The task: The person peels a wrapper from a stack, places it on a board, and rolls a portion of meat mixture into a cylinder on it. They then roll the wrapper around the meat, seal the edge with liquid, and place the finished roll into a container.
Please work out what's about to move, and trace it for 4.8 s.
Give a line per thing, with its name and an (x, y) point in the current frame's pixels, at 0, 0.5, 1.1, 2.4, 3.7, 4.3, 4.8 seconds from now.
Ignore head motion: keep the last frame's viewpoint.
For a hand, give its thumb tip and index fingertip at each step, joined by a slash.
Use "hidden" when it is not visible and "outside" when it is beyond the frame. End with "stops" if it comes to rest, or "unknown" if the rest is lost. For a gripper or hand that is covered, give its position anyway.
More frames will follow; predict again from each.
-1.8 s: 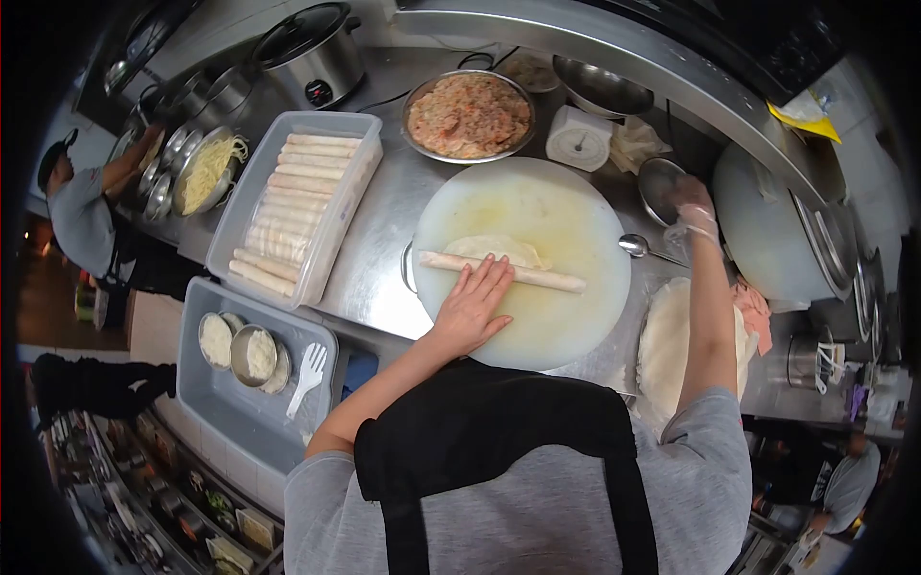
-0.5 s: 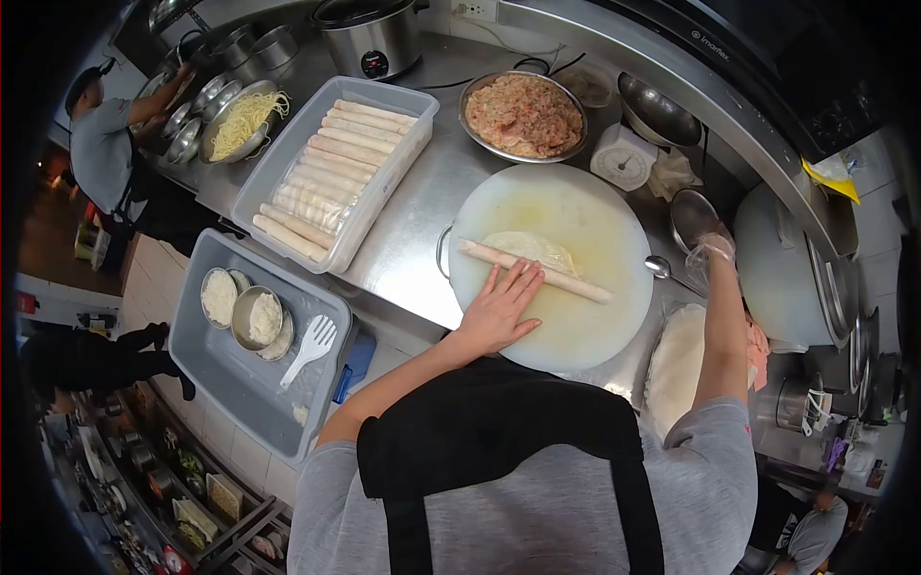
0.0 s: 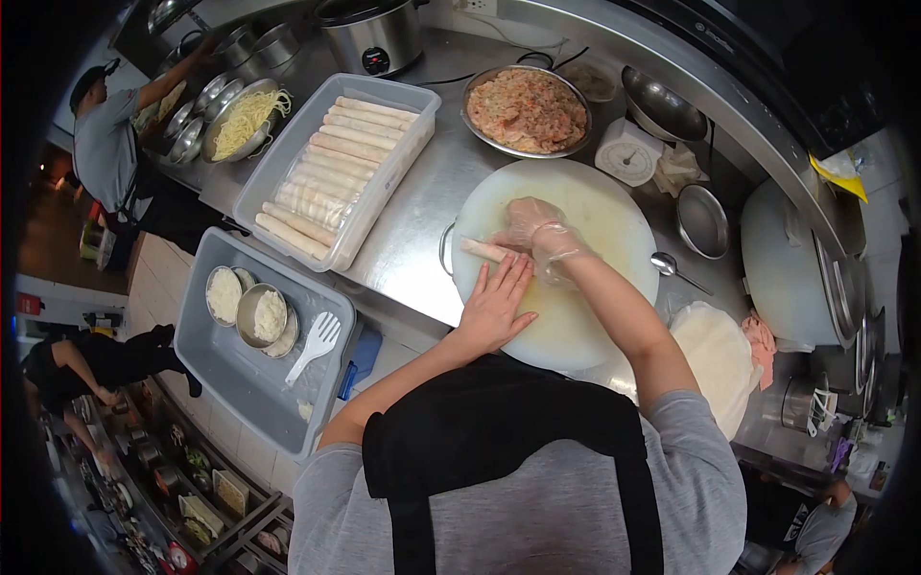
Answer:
right hand: (500, 244)/(522, 226) (500, 239)/(526, 213) (666, 189)/(681, 178) (566, 236)/(589, 222) (586, 265)/(591, 267) stops

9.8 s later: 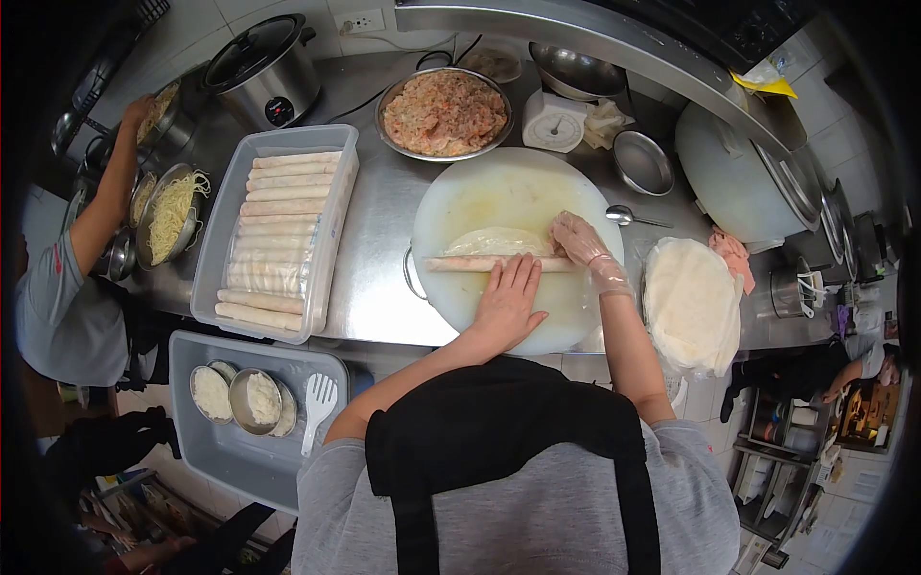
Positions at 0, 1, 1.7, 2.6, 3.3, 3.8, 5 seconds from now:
long meat-filled spring roll: (505, 263) (504, 263) (509, 263) (506, 266) (508, 263) (505, 253) (497, 228)
right hand: (551, 229)/(551, 232) (548, 243)/(563, 236) (632, 175)/(648, 175) (570, 263)/(578, 241) (559, 196)/(573, 192) (534, 263)/(529, 254) (478, 127)/(485, 123)

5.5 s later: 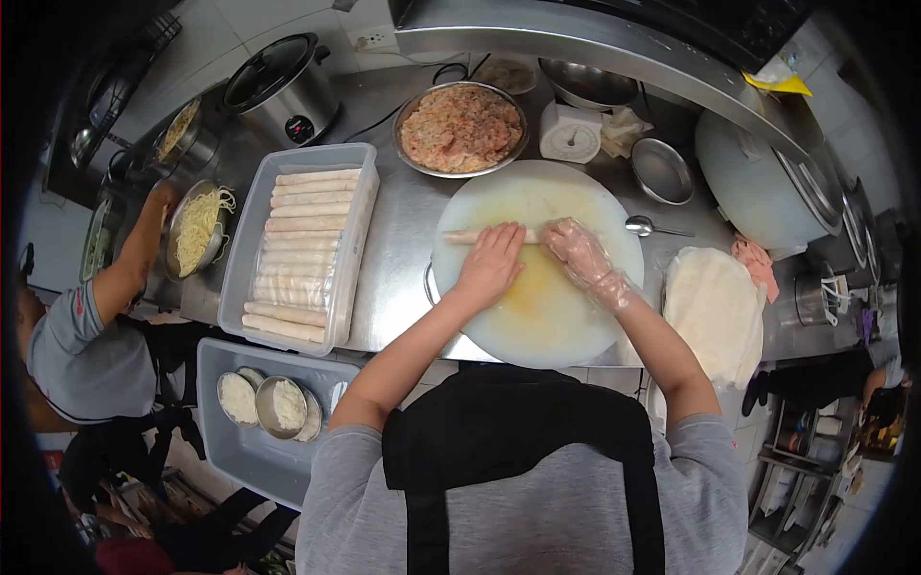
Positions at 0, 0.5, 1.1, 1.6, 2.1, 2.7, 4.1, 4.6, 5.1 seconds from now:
long meat-filled spring roll: (518, 236) (522, 291) (522, 240) (585, 262) (585, 253) (585, 246) (576, 269) (558, 243) (565, 272)
left hand: (516, 262)/(521, 227) (522, 319)/(532, 280) (582, 252)/(579, 222) (621, 250)/(623, 238) (629, 236)/(628, 243) (613, 162)/(587, 75) (623, 253)/(620, 251) (490, 140)/(542, 130) (529, 290)/(568, 300)
right hand: (547, 244)/(545, 236) (548, 297)/(545, 277) (647, 280)/(648, 266) (603, 287)/(606, 251) (637, 267)/(622, 225) (572, 259)/(559, 238) (630, 286)/(614, 242) (631, 238)/(594, 214) (615, 219)/(602, 211)

